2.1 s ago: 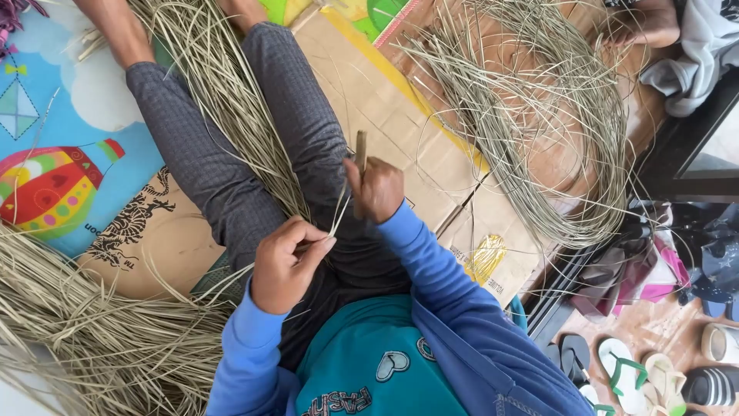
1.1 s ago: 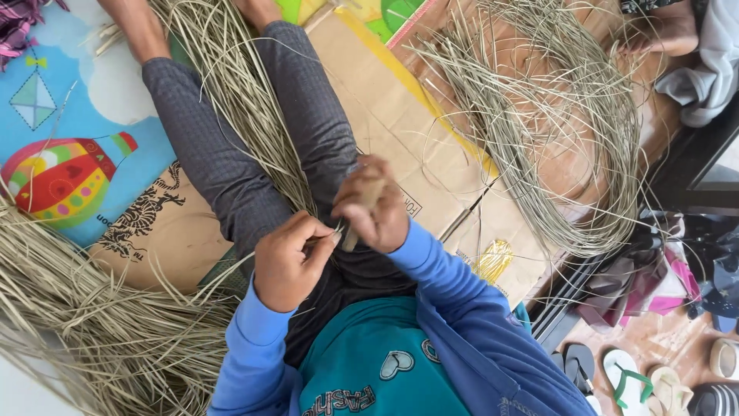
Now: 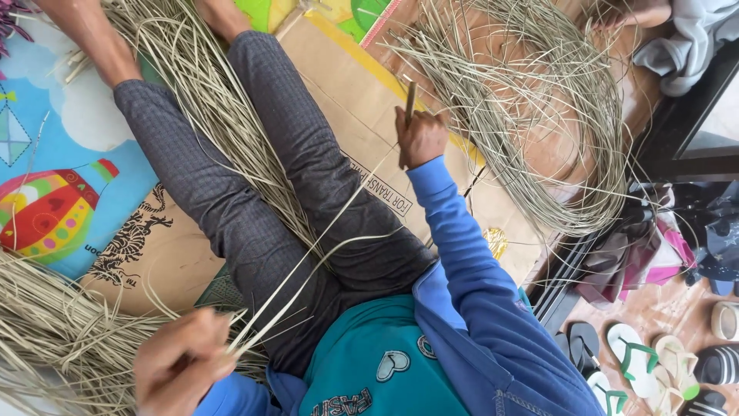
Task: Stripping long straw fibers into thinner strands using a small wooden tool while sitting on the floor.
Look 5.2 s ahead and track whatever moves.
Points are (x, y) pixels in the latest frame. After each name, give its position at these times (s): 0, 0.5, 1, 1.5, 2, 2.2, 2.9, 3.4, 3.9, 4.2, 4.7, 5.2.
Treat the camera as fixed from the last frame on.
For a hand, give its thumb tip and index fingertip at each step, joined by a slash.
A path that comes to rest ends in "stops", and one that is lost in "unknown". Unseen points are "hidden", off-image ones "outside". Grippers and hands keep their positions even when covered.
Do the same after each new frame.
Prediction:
small flat wooden tool: (408, 121) (343, 223) (365, 138) (410, 130) (331, 190) (348, 153) (408, 134) (315, 205) (386, 137) (418, 136) (292, 213) (314, 207)
long pale straw strands: (312, 254) (327, 252) (319, 260) (294, 259) (329, 254) (323, 261) (264, 229) (307, 243) (268, 259) (212, 221) (275, 217) (256, 215)
left hand: (230, 366)/(204, 377) (328, 259)/(317, 267) (287, 334)/(276, 342) (273, 301)/(267, 309) (328, 277)/(319, 288) (303, 331)/(286, 339) (253, 262)/(247, 265) (302, 243)/(303, 258) (160, 404)/(142, 394) (206, 256)/(193, 258) (266, 230)/(264, 232) (238, 226)/(235, 231)
right hand: (399, 106)/(408, 130) (314, 225)/(323, 228) (352, 126)/(365, 145) (402, 111)/(389, 121) (309, 187)/(323, 194) (331, 145)/(347, 162) (407, 117)/(378, 126) (295, 196)/(312, 219) (376, 120)/(388, 139) (404, 119)/(389, 122) (296, 213)/(293, 234) (318, 192)/(335, 223)

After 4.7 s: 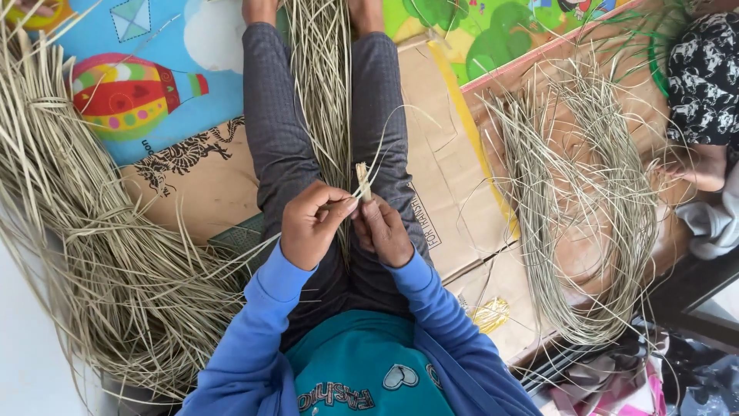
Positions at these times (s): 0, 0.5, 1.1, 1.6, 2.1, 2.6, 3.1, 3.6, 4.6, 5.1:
small flat wooden tool: (366, 199) (389, 203) (489, 213) (367, 206) (363, 210) (401, 211) (495, 194) (357, 207) (441, 189) (365, 210)
long pale straw strands: (358, 194) (336, 185) (319, 164) (368, 210) (364, 210) (342, 207) (350, 191) (357, 212) (307, 186) (361, 220)
left hand: (354, 201)/(351, 202) (314, 186)/(308, 189) (292, 185)/(288, 183) (355, 209)/(358, 217) (356, 212)/(354, 221) (303, 204)/(299, 210) (273, 201)/(271, 201) (349, 210)/(349, 223) (185, 175)/(183, 174) (360, 221)/(357, 216)
right hand: (372, 201)/(355, 217) (401, 192)/(400, 226) (515, 206)/(489, 231) (369, 206)/(361, 228) (368, 206)/(367, 238) (414, 199)/(412, 233) (505, 191)/(494, 214) (361, 212)/(355, 236) (451, 187)/(440, 211) (368, 216)/(367, 245)

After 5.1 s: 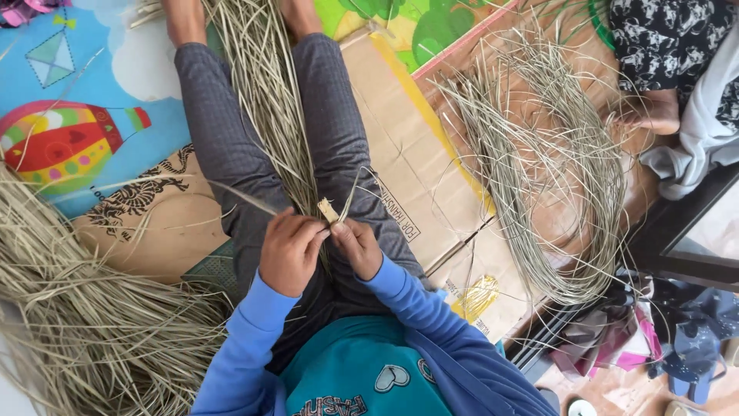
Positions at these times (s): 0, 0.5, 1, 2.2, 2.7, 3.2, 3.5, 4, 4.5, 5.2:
small flat wooden tool: (333, 217) (326, 217) (330, 220) (332, 214) (372, 211) (437, 181) (337, 221) (328, 221) (355, 224) (368, 255)
long pale straw strands: (329, 228) (327, 229) (325, 228) (331, 219) (307, 211) (287, 195) (330, 222) (326, 230) (321, 231) (311, 224)
left hand: (328, 229)/(324, 225) (322, 232)/(320, 235) (318, 226)/(317, 233) (321, 220)/(323, 229) (283, 213)/(282, 221) (275, 209)/(274, 214) (320, 221)/(326, 228) (317, 228)/(316, 239) (310, 224)/(304, 241) (298, 227)/(296, 237)
right hand: (336, 223)/(340, 252) (335, 220)/(337, 246) (337, 219)/(337, 248) (337, 218)/(330, 242) (382, 202)/(388, 230) (462, 177)/(439, 197) (341, 214)/(331, 237) (334, 221)/(336, 251) (363, 210)/(370, 242) (366, 241)/(343, 266)

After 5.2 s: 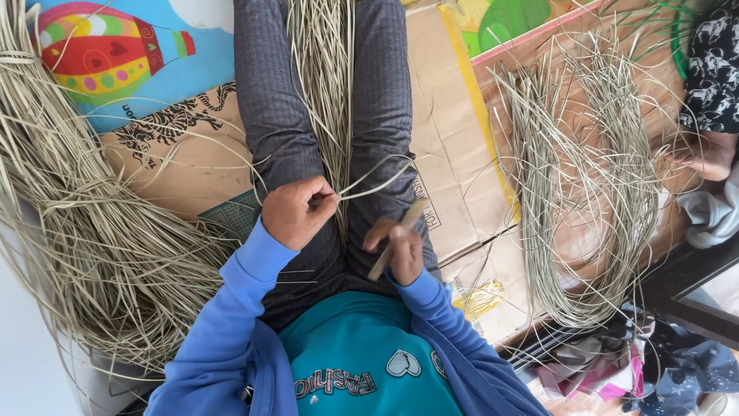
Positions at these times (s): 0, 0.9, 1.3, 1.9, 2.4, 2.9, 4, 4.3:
small flat wooden tool: (396, 239) (417, 141) (498, 131) (396, 205) (392, 195) (406, 173) (385, 195) (384, 191)
long pale straw strands: (346, 194) (368, 224) (346, 222) (361, 207) (363, 202) (367, 203) (349, 204) (351, 210)
left hand: (333, 194)/(327, 204) (353, 225)/(337, 250) (341, 220)/(338, 236) (358, 206)/(358, 219) (355, 206)/(353, 218) (356, 215)/(350, 230) (351, 204)/(348, 221) (347, 205)/(345, 222)
right hand: (398, 225)/(367, 244) (403, 129)/(412, 153) (475, 132)/(462, 151) (366, 205)/(359, 201) (373, 191)/(365, 186) (390, 166)/(387, 163) (400, 182)/(375, 177) (400, 176)/(372, 172)

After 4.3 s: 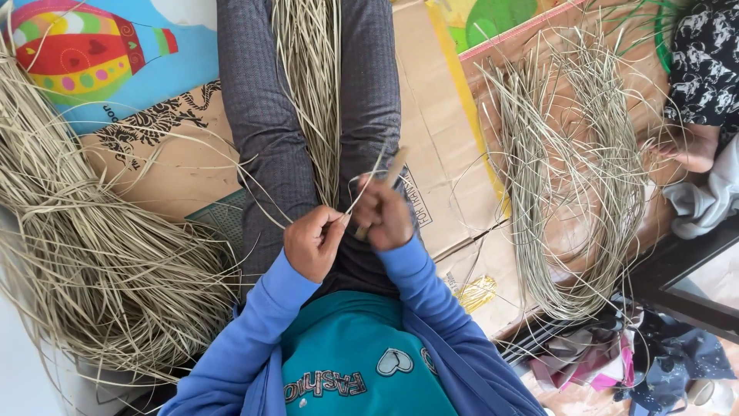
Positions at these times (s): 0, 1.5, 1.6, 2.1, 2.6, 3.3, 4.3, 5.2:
small flat wooden tool: (382, 192) (499, 167) (468, 170) (391, 194) (376, 196) (394, 196) (382, 204) (384, 229)
long pale straw strands: (350, 211) (223, 180) (277, 180) (362, 181) (356, 188) (367, 193) (356, 211) (346, 217)
left hand: (345, 207)/(343, 223) (160, 248)/(162, 230) (259, 212)/(265, 207) (354, 199)/(355, 195) (351, 198)/(354, 193) (322, 111)/(312, 84) (351, 149)/(350, 144) (272, 43)/(271, 43)
right hand: (398, 177)/(370, 173) (504, 148)/(480, 166) (462, 162)/(449, 160) (365, 194)/(366, 196) (359, 201)/(357, 201) (374, 194)/(372, 197) (359, 203)/(353, 207) (366, 236)/(362, 238)

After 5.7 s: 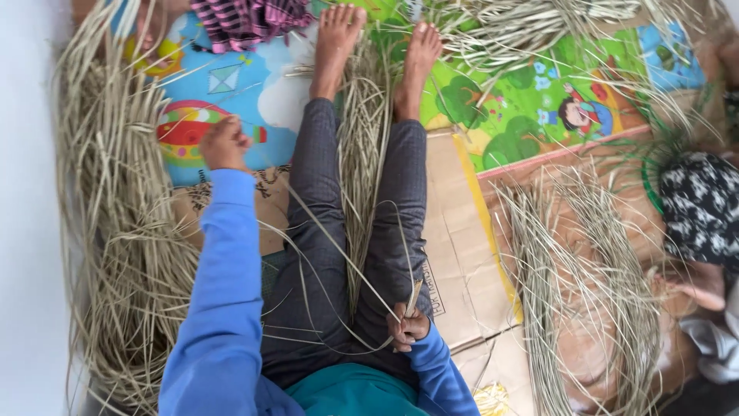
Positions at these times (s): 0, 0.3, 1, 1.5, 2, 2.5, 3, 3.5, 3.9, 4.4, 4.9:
small flat wooden tool: (409, 312) (400, 302) (394, 298) (396, 301) (395, 301) (398, 294) (411, 289) (420, 292) (429, 274) (385, 269) (409, 275)
long pale straw strands: (360, 283) (373, 302) (386, 293) (377, 302) (368, 301) (370, 293) (397, 274) (392, 280) (383, 262) (384, 270) (387, 271)
left hand: (231, 120)/(233, 117) (263, 149)/(264, 155) (391, 286)/(384, 282) (375, 238)/(369, 231) (309, 148)/(308, 148) (265, 102)/(254, 86) (397, 289)/(396, 273) (386, 284)/(385, 280) (372, 270)/(370, 267) (378, 278)/(376, 275) (363, 268)/(363, 263)
right hand: (405, 323)/(401, 328) (392, 300)/(388, 307) (389, 292)/(384, 299) (389, 296)/(385, 304) (386, 308)/(382, 313) (387, 298)/(388, 298) (400, 279)/(391, 276) (397, 280)/(391, 278) (447, 269)/(418, 257) (387, 278)/(376, 286) (416, 276)/(409, 300)

